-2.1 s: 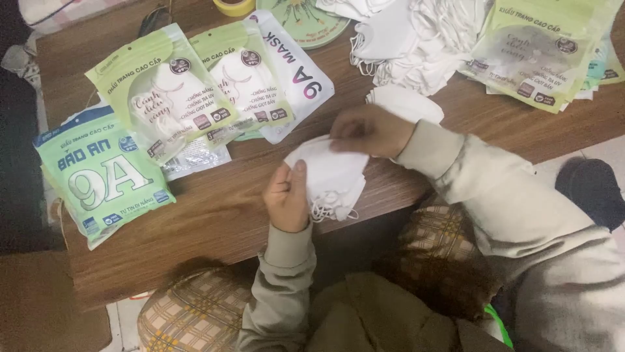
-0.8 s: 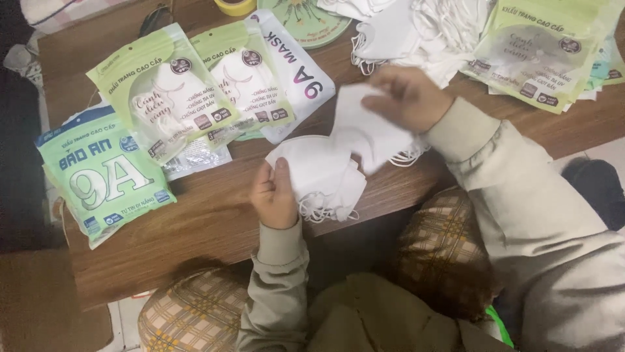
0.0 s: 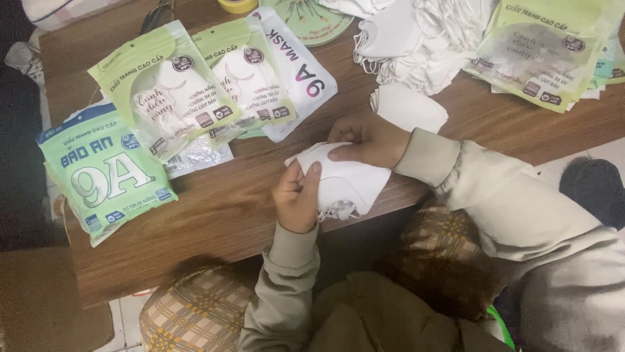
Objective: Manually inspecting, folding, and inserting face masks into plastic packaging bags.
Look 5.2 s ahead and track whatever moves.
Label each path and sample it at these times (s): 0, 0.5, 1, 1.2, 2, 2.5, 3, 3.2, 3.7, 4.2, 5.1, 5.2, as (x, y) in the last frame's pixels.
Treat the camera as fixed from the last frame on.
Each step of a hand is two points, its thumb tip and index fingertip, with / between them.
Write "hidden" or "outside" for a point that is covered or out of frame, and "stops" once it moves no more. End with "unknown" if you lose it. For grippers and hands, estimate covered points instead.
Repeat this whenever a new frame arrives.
stack of white face masks: (327, 188) (322, 181) (325, 181) (325, 180) (322, 183) (326, 185) (329, 186) (329, 186) (331, 187) (326, 172) (324, 180) (324, 180)
white folded face mask: (347, 178) (317, 169) (321, 170) (321, 168) hidden hidden hidden hidden hidden hidden hidden hidden
white folded face mask: (410, 107) (398, 119) (391, 116) (382, 92) (372, 161) (349, 166) (343, 178) (341, 178) (341, 183) (355, 211) (332, 174) (332, 174)
left hand: (317, 164)/(312, 151) (285, 161)/(281, 149) (294, 164)/(292, 149) (295, 164)/(291, 150) (293, 161)/(292, 151) (293, 162)/(295, 148) (302, 163)/(308, 152) (306, 165)/(303, 152) (300, 169)/(281, 138) (337, 189)/(349, 180) (305, 167)/(303, 152) (305, 167)/(304, 153)
right hand: (330, 156)/(336, 151) (409, 104)/(408, 90) (400, 97)/(381, 79) (393, 71)/(394, 64) (369, 148)/(364, 145) (348, 143)/(348, 140) (338, 155)/(341, 154) (336, 153)/(339, 152) (398, 127)/(393, 96) (393, 132)/(399, 94) (390, 133)/(392, 88) (391, 133)/(393, 88)

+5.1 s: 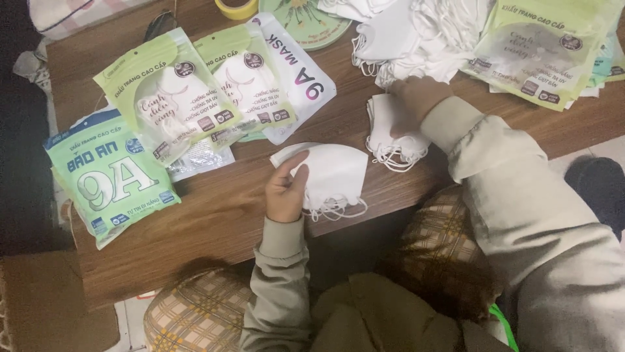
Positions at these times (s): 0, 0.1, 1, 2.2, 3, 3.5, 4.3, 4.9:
white folded face mask: (393, 123) (392, 123) (383, 114) (329, 178) (333, 175) (310, 174) (316, 176) hidden
white folded face mask: hidden hidden hidden (396, 120) (396, 120) (396, 120) (383, 126) (327, 174)
left hand: (307, 167)/(304, 153) (307, 168)/(305, 154) (305, 171)/(305, 155) (296, 164)/(306, 162) (294, 164)/(305, 158) (271, 161)/(279, 157) (285, 164)/(293, 158) (289, 164)/(294, 154)
right hand: (391, 133)/(392, 89) (392, 134)/(393, 89) (389, 89)/(389, 75) (335, 148)/(333, 145) (333, 147)/(327, 141) (382, 110)/(382, 96) (394, 104)/(389, 92) (344, 159)/(345, 147)

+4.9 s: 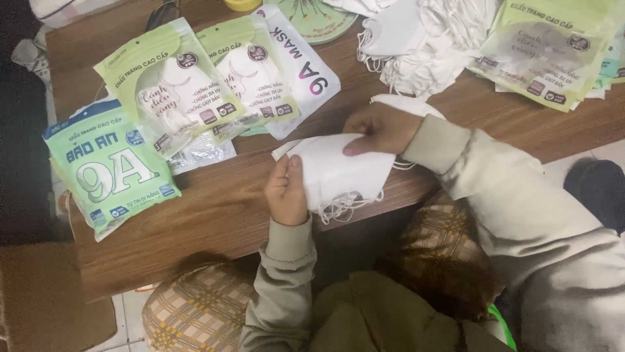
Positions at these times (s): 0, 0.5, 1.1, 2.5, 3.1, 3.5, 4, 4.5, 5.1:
white folded face mask: (410, 106) (410, 106) (394, 123) (351, 177) (326, 168) (327, 167) (326, 167) hidden hidden
white folded face mask: hidden hidden hidden (406, 119) (406, 119) (403, 123) (395, 97) (364, 172) (351, 175)
left hand: (293, 160)/(298, 149) (303, 160)/(305, 148) (294, 156)/(297, 146) (308, 161)/(308, 149) (293, 156)/(291, 146) (293, 158)/(290, 148) (296, 164)/(273, 141) (312, 159)/(308, 146) (310, 162)/(311, 156)
right hand: (349, 155)/(349, 143) (335, 155)/(340, 151) (392, 121)/(391, 93) (335, 157)/(339, 151) (398, 118)/(397, 92) (401, 119)/(395, 95) (391, 70)/(392, 65) (342, 147)/(343, 141) (389, 134)/(387, 105)

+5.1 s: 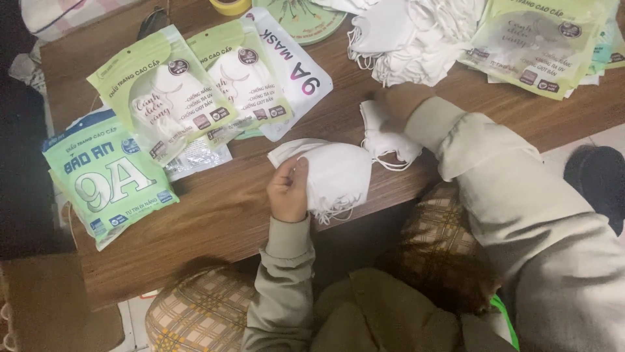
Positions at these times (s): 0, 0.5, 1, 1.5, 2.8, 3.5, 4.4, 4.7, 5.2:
white folded face mask: (389, 129) (385, 122) (347, 162) (345, 171) (321, 169) (320, 171) (320, 170) (315, 174) (275, 202)
white folded face mask: hidden hidden hidden (390, 118) (390, 118) (371, 119) (371, 122) (369, 123) (364, 123)
left hand: (303, 162)/(304, 156) (301, 163)/(301, 158) (296, 161)/(299, 152) (301, 162)/(305, 152) (275, 165)/(280, 159) (283, 159)/(285, 153) stops
right hand: (382, 131)/(379, 102) (385, 105)/(377, 88) (346, 156)/(345, 143) (335, 163)/(332, 149) (383, 122)/(388, 98) (374, 104)/(372, 87) (378, 116)/(379, 94) (377, 116)/(375, 94) (378, 102)/(377, 89)

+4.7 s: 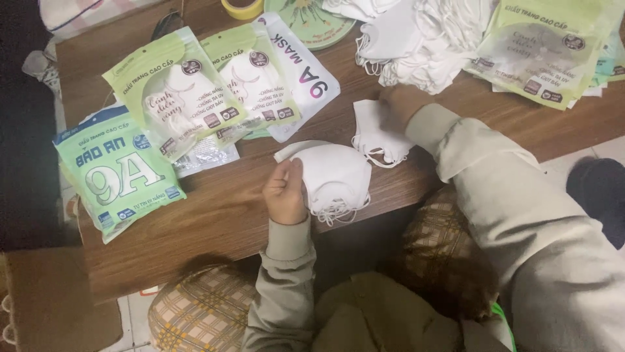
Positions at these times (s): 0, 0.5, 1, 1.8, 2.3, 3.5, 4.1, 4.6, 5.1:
stack of white face masks: (330, 181) (329, 180) (329, 183) (331, 181) (331, 182) (336, 182) (333, 184) (337, 182) (346, 180)
white folded face mask: (379, 128) (375, 128) (318, 189) (314, 187) (316, 188) (325, 179) hidden hidden hidden
white folded face mask: hidden hidden hidden (379, 133) (381, 128) (373, 121) (354, 179) (345, 176) (358, 182)
white folded face mask: hidden hidden hidden hidden hidden hidden (376, 122) (376, 122) (391, 126)
left hand: (295, 161)/(298, 156) (295, 161)/(296, 157) (297, 159)/(300, 155) (304, 159)/(306, 154) (305, 160)/(308, 155) (303, 159)/(306, 156) (313, 161)/(312, 157) (311, 163)/(303, 149) (327, 170)/(329, 160)
right hand: (383, 123)/(382, 101) (385, 108)/(385, 96) (348, 151)/(348, 143) (361, 120)/(364, 110) (379, 130)/(378, 92) (375, 93)/(373, 90) (340, 155)/(340, 156) (382, 123)/(397, 102) (391, 118)/(401, 96)

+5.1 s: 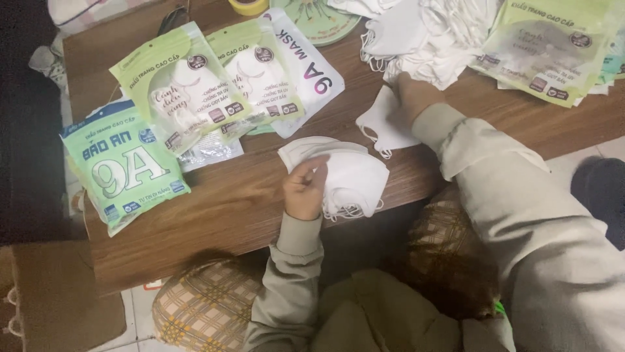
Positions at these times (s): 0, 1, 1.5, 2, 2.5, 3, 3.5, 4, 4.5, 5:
stack of white face masks: (342, 176) (335, 173) (340, 176) (333, 184) (347, 197) (343, 188) (390, 153) (387, 116) stops
white folded face mask: (387, 122) (381, 129) (378, 134) (371, 97) (339, 173) (306, 142) (348, 116) (307, 119) (319, 121) (322, 128)
left hand: (324, 165)/(326, 156) (319, 167)/(318, 158) (323, 169)/(323, 160) (321, 170)/(319, 163) (324, 167)/(317, 165) (276, 132)/(284, 140) (317, 97)/(326, 106) (282, 99)/(281, 84) (293, 103)/(302, 101) (304, 113)/(310, 112)
right hand: (389, 115)/(399, 93) (387, 89)/(390, 86) (382, 128)/(390, 99) (378, 92)/(381, 73) (341, 168)/(330, 158) (331, 193)/(320, 143) (378, 141)/(381, 87) (396, 125)/(408, 100) (389, 119)/(393, 97) (386, 119)/(388, 90)

